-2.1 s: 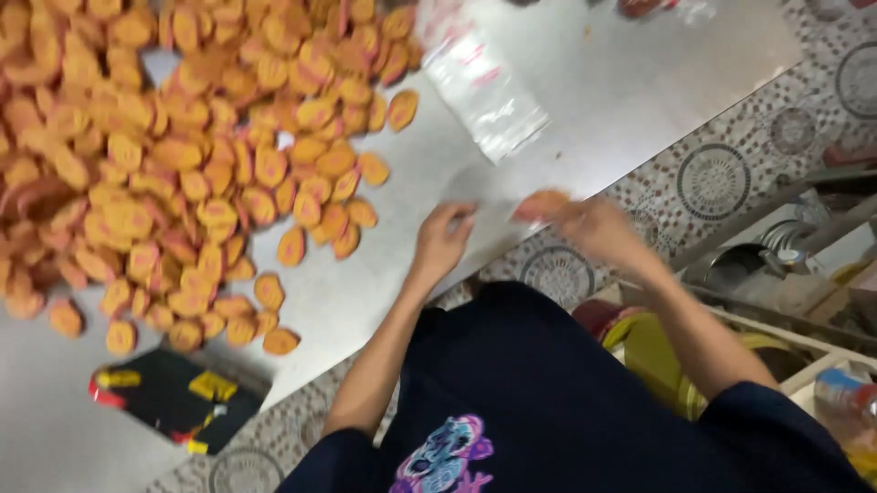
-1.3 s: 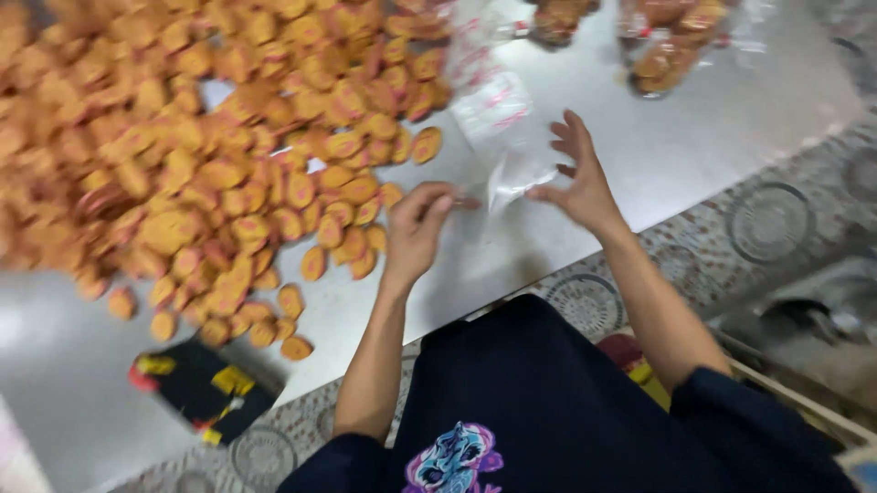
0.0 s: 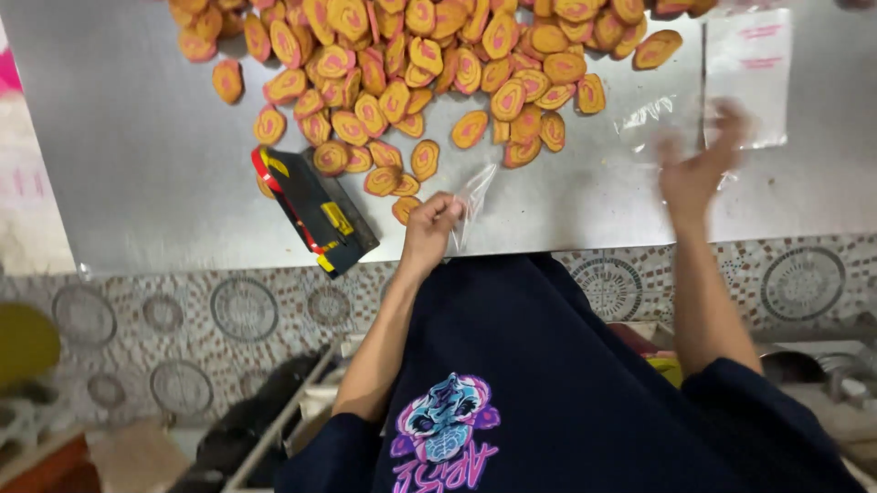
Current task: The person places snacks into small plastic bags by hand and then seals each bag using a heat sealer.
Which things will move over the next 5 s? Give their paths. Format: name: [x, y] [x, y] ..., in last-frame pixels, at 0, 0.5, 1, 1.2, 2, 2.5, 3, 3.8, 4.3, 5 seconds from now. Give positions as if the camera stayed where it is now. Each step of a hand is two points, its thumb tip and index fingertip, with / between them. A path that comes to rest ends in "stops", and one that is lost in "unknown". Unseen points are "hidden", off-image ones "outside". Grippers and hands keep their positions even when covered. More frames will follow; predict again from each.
small clear plastic bag: [470, 203] [491, 246] [463, 267] [420, 278] [354, 302] [358, 301] [330, 303] [426, 226] [535, 217] [517, 195]
stack of swirl cookies: hidden hidden hidden hidden [435, 162] [405, 112] [383, 130] [449, 260] [580, 226] [559, 228]
left hand: [462, 203]/[467, 214] [488, 257]/[483, 251] [447, 274]/[431, 286] [413, 299]/[396, 308] [342, 330]/[323, 343] [348, 335]/[334, 357] [322, 335]/[305, 351] [424, 231]/[427, 232] [586, 242]/[594, 241] [505, 203]/[506, 208]
right hand: [657, 154]/[690, 137] [499, 261]/[500, 244] [463, 259]/[473, 255] [415, 221]/[420, 194] [446, 167]/[432, 147] [410, 102]/[378, 90] [398, 129]/[361, 107] [440, 280]/[438, 237] [593, 222]/[557, 219] [550, 255]/[550, 196]

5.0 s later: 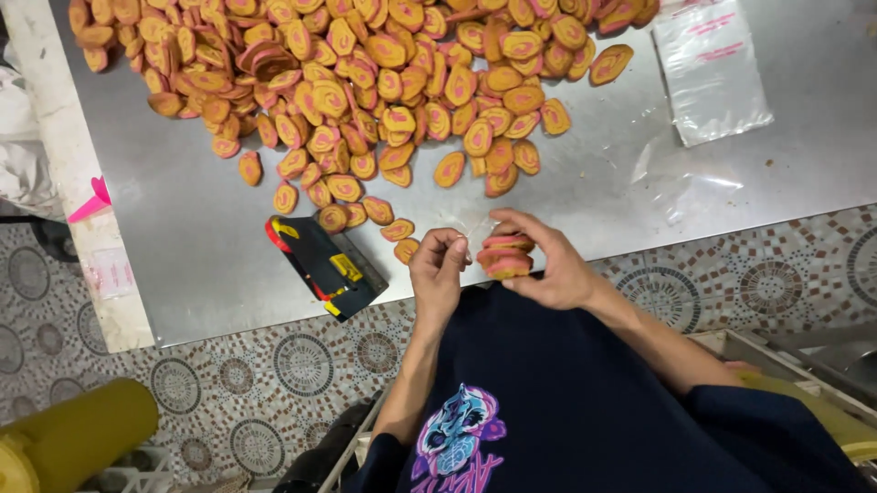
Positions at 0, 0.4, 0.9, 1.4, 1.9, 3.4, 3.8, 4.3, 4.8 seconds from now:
small clear plastic bag: [473, 230] [450, 274] [428, 251] [406, 229] [416, 230] [420, 288] [410, 311] [352, 377] hidden
stack of swirl cookies: [506, 255] [473, 282] [476, 273] [478, 267] [474, 244] [428, 316] [388, 345] [343, 378] hidden
left hand: [463, 239]/[465, 243] [443, 256]/[442, 257] [434, 257]/[432, 260] [443, 267]/[446, 266] [450, 265]/[457, 261] [366, 333]/[383, 348] [324, 368]/[328, 360] [278, 374]/[287, 383] [320, 350]/[324, 355]
right hand: [503, 280]/[490, 228] [462, 310]/[446, 268] [448, 301]/[451, 258] [463, 265]/[452, 269] [468, 231]/[456, 244] [302, 330]/[321, 295] [330, 343]/[346, 343] [274, 387]/[256, 377] [302, 361]/[291, 339]

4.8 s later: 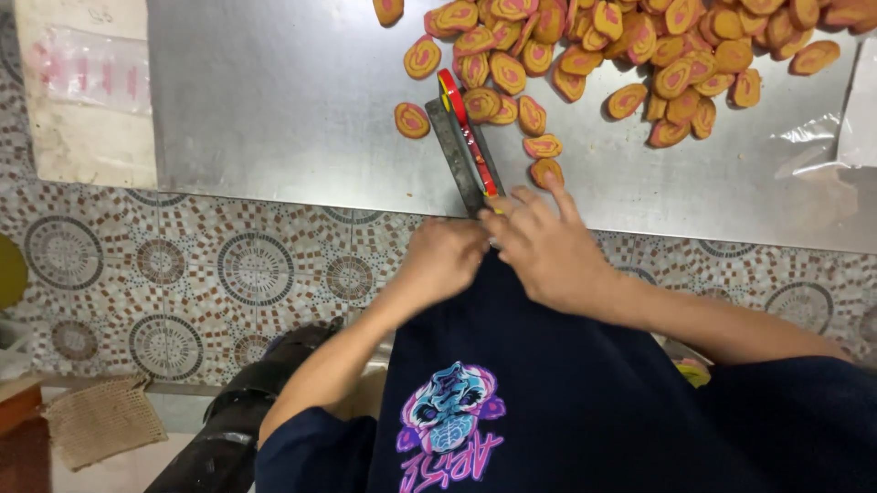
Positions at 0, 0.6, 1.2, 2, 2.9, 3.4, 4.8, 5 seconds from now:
small clear plastic bag: hidden hidden [544, 290] outside outside hidden hidden hidden
stack of swirl cookies: hidden hidden [547, 291] outside outside hidden hidden hidden
small clear plastic bag: [829, 157] [829, 157] [829, 157] [836, 146] [628, 188] [586, 244] [439, 295] [441, 288]
stack of swirl cookies: hidden hidden hidden hidden hidden [694, 101] [547, 142] [561, 129]
left hand: [487, 249]/[484, 256] [485, 207]/[478, 207] [604, 266]/[598, 280] [824, 190]/[820, 189] [610, 207]/[606, 203] [550, 246]/[564, 243] [421, 288]/[416, 289] [416, 281]/[412, 282]
right hand: [497, 254]/[485, 226] [504, 185]/[506, 204] [609, 270]/[622, 264] outside/[848, 206] [671, 169]/[679, 168] [684, 116]/[697, 92] [553, 157]/[548, 130] [564, 151]/[561, 144]

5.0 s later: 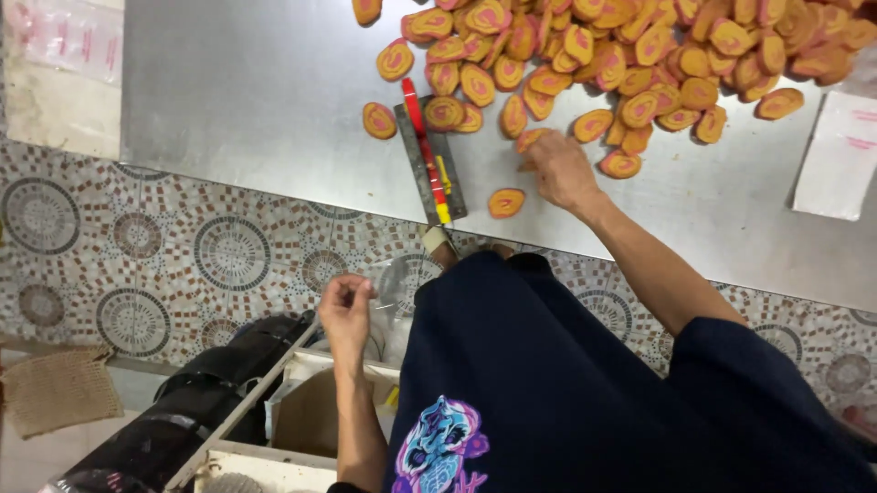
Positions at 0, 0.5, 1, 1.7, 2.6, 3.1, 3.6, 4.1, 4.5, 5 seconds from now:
small clear plastic bag: [393, 290] [432, 314] [319, 291] [305, 259] [498, 301] [652, 251] [646, 159] [740, 159] [660, 183] [587, 204]
stack of swirl cookies: [532, 145] [541, 146] [522, 128] [542, 161] [535, 182] [571, 51] [602, 181] [620, 186] [622, 208] [591, 225]
left hand: [369, 281]/[365, 281] [386, 324]/[384, 330] [295, 296]/[293, 302] [282, 256]/[277, 258] [425, 312]/[425, 314] [539, 248]/[534, 258] [566, 164]/[566, 166] [639, 181]/[648, 175] [633, 195]/[636, 192] [614, 231]/[620, 228]
right hand: [534, 167]/[531, 160] [546, 144]/[545, 133] [541, 122]/[529, 112] [539, 179]/[550, 154] [535, 183]/[532, 168] [561, 68]/[584, 29] [599, 210]/[597, 160] [617, 197]/[610, 161] [634, 191]/[610, 186] [608, 211]/[591, 217]

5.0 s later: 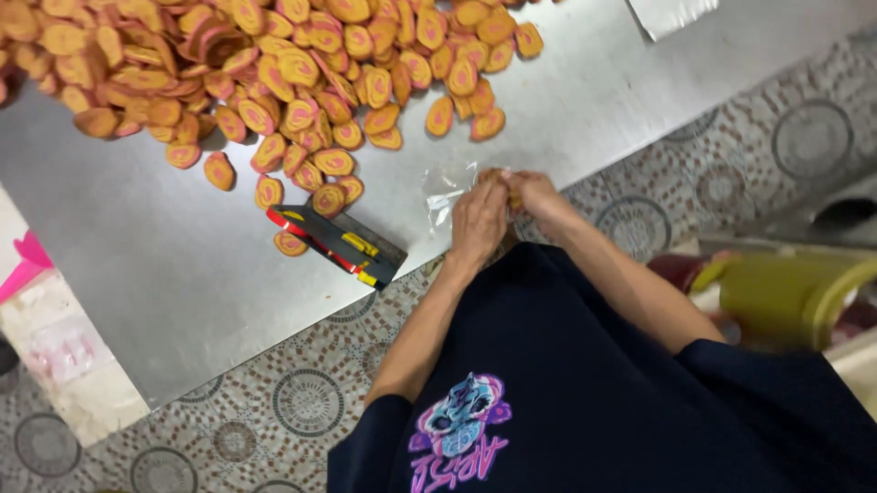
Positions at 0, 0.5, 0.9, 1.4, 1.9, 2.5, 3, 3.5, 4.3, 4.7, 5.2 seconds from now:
small clear plastic bag: [449, 194] [476, 149] [503, 149] [456, 135] [419, 190] [422, 272] [415, 336] [422, 279] [690, 105] outside outside
stack of swirl cookies: [502, 189] [498, 152] [483, 172] [460, 202] [433, 239] [422, 303] [416, 345] [521, 251] [685, 106] outside outside
left hand: [504, 188]/[507, 182] [531, 174]/[529, 176] [541, 126]/[540, 124] [489, 99]/[476, 82] [432, 215]/[440, 226] [382, 299]/[383, 298] [374, 316]/[380, 323] [379, 289]/[379, 291] [646, 74]/[644, 68] outside outside
right hand: [501, 170]/[499, 182] [523, 178]/[521, 175] [524, 138]/[519, 142] [507, 137]/[509, 128] [375, 169]/[396, 142] [385, 281]/[390, 283] [363, 313]/[375, 312] [384, 258]/[394, 258] [767, 67]/[749, 77] outside [760, 16]/[747, 15]

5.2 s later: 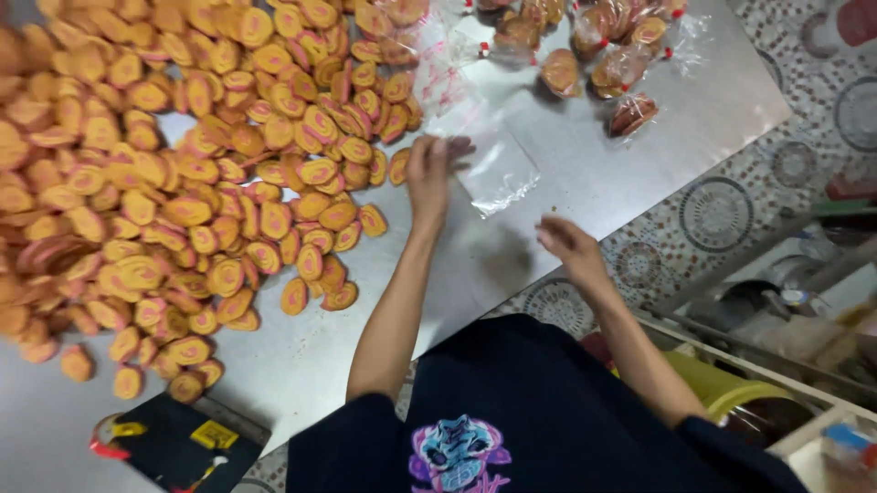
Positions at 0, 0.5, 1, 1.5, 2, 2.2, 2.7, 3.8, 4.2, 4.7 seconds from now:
small clear plastic bag: [486, 164] [327, 303] [320, 399] [352, 370] [317, 385] [315, 388] [327, 411] [274, 412] [303, 382] [349, 359]
stack of swirl cookies: hidden hidden hidden hidden [338, 277] [347, 285] [323, 246] [374, 334] [315, 438] [389, 378]
left hand: [439, 142]/[446, 143] [278, 351]/[273, 347] [300, 408]/[297, 418] [341, 372]/[334, 366] [306, 422]/[305, 411] [302, 431]/[300, 421] [314, 449]/[305, 443] [256, 408]/[241, 410] [302, 383]/[295, 384] [352, 360]/[339, 357]
right hand: [539, 234]/[541, 219] [345, 291]/[361, 291] [318, 389]/[335, 383] [345, 372]/[335, 371] [335, 269]/[324, 252] [353, 275]/[331, 262] [338, 256]/[317, 234] [371, 348]/[366, 323] [304, 473]/[292, 419] [376, 394]/[351, 354]

